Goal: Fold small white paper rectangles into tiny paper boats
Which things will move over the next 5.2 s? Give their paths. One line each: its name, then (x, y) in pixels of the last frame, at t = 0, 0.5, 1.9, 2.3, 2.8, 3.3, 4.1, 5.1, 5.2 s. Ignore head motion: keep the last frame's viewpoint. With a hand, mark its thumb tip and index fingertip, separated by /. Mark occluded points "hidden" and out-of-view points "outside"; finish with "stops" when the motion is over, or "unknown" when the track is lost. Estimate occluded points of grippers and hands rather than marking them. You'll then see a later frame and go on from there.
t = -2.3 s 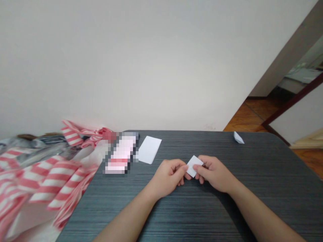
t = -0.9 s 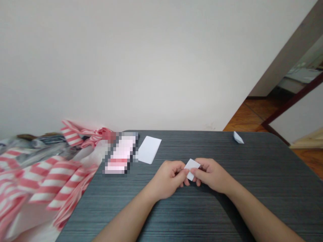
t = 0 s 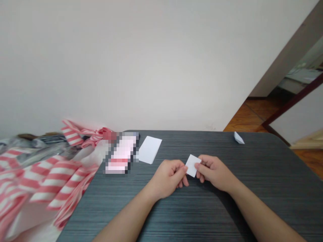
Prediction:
small folded white paper: (193, 165) (192, 167) (193, 166) (189, 167) (189, 167) (186, 165) (188, 166) stops
left hand: (189, 167)/(187, 181) (191, 170)/(190, 180) (189, 168)/(190, 174) (188, 165)/(186, 168) (191, 172)/(189, 175) (187, 164)/(186, 169) (186, 161)/(184, 156) (189, 167)/(188, 169) (189, 167)/(189, 169)
right hand: (192, 165)/(198, 173) (191, 167)/(197, 175) (194, 166)/(198, 174) (191, 171)/(191, 173) (192, 167)/(192, 172) (191, 170)/(192, 175) (195, 167)/(188, 165) (192, 168)/(194, 169) (192, 168)/(193, 167)

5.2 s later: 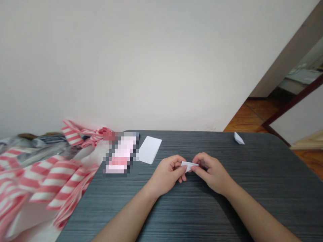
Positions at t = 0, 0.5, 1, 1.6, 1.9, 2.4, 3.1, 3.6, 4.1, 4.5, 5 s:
left hand: (189, 167)/(189, 169) (192, 169)/(190, 169) (189, 166)/(187, 168) (190, 165)/(187, 169) (190, 166)/(186, 169) (190, 167)/(187, 170) (191, 172)/(190, 180) (190, 170)/(190, 180) (190, 168)/(189, 177) (190, 169)/(190, 177) (190, 167)/(192, 175)
right hand: (192, 168)/(193, 167) (192, 167)/(189, 168) (194, 165)/(194, 172) (194, 165)/(194, 173) (194, 165)/(195, 174) (192, 168)/(194, 176) (192, 169)/(194, 178) (193, 166)/(196, 175) stops

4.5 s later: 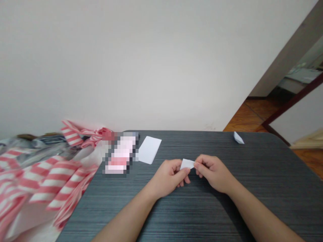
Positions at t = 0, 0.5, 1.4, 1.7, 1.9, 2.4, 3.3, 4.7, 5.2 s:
small folded white paper: (188, 164) (188, 166) (190, 169) (189, 169) (189, 170) (190, 171) (189, 171) stops
left hand: (191, 170)/(191, 177) (190, 167)/(192, 175) (192, 170)/(193, 172) (192, 170)/(193, 169) (191, 170)/(186, 171) (191, 170)/(187, 178) (188, 167)/(183, 178) (189, 165)/(188, 174) (188, 163)/(184, 176)
right hand: (195, 165)/(198, 173) (194, 166)/(197, 174) (192, 167)/(190, 168) (192, 167)/(191, 169) (192, 167)/(194, 169) (191, 168)/(195, 171) (191, 168)/(193, 174) (193, 168)/(195, 176) (191, 179)/(192, 173)

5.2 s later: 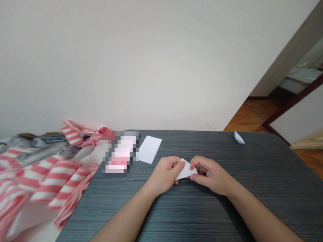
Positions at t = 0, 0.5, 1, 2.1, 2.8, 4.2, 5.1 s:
small folded white paper: (186, 169) (186, 172) (187, 170) (188, 169) (189, 169) (190, 166) (189, 162)
left hand: (187, 162)/(184, 175) (189, 164)/(184, 177) (189, 168)/(186, 177) (189, 168)/(189, 180) (189, 169)/(189, 181) (188, 165)/(185, 175) (184, 160)/(183, 172)
right hand: (191, 178)/(192, 172) (192, 169)/(193, 173) (192, 166)/(192, 170) (190, 170)/(193, 177) (189, 171)/(192, 177) (192, 166)/(196, 176) (194, 163)/(198, 174)

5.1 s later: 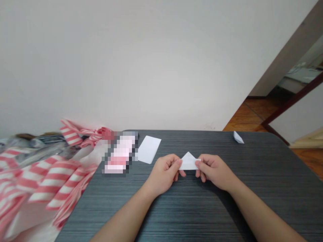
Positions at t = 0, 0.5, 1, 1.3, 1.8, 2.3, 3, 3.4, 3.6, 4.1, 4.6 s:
left hand: (183, 160)/(183, 172) (183, 160)/(183, 166) (185, 164)/(191, 162) (186, 164)/(187, 159) (183, 163)/(184, 170) (185, 164)/(187, 169) (187, 162)/(188, 174) (190, 168)/(190, 171) (189, 167)/(190, 170) (189, 166)/(189, 170) (190, 169)/(191, 171)
right hand: (194, 162)/(198, 174) (194, 163)/(197, 168) (193, 161)/(192, 165) (191, 168)/(186, 164) (194, 164)/(193, 159) (193, 166)/(193, 165) (193, 171)/(189, 170) (193, 166)/(192, 169) stops

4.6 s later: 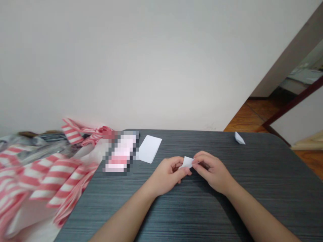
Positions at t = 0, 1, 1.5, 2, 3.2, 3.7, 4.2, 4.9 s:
left hand: (190, 169)/(191, 171) (187, 165)/(189, 177) (189, 169)/(189, 178) (188, 169)/(186, 182) (189, 166)/(187, 179) (190, 169)/(189, 179) (188, 166)/(186, 178) (186, 163)/(187, 167)
right hand: (195, 165)/(193, 168) (194, 163)/(198, 172) (194, 164)/(197, 174) (191, 171)/(193, 175) (193, 165)/(195, 171) (193, 168)/(196, 175) (195, 162)/(198, 171) (196, 161)/(198, 170)

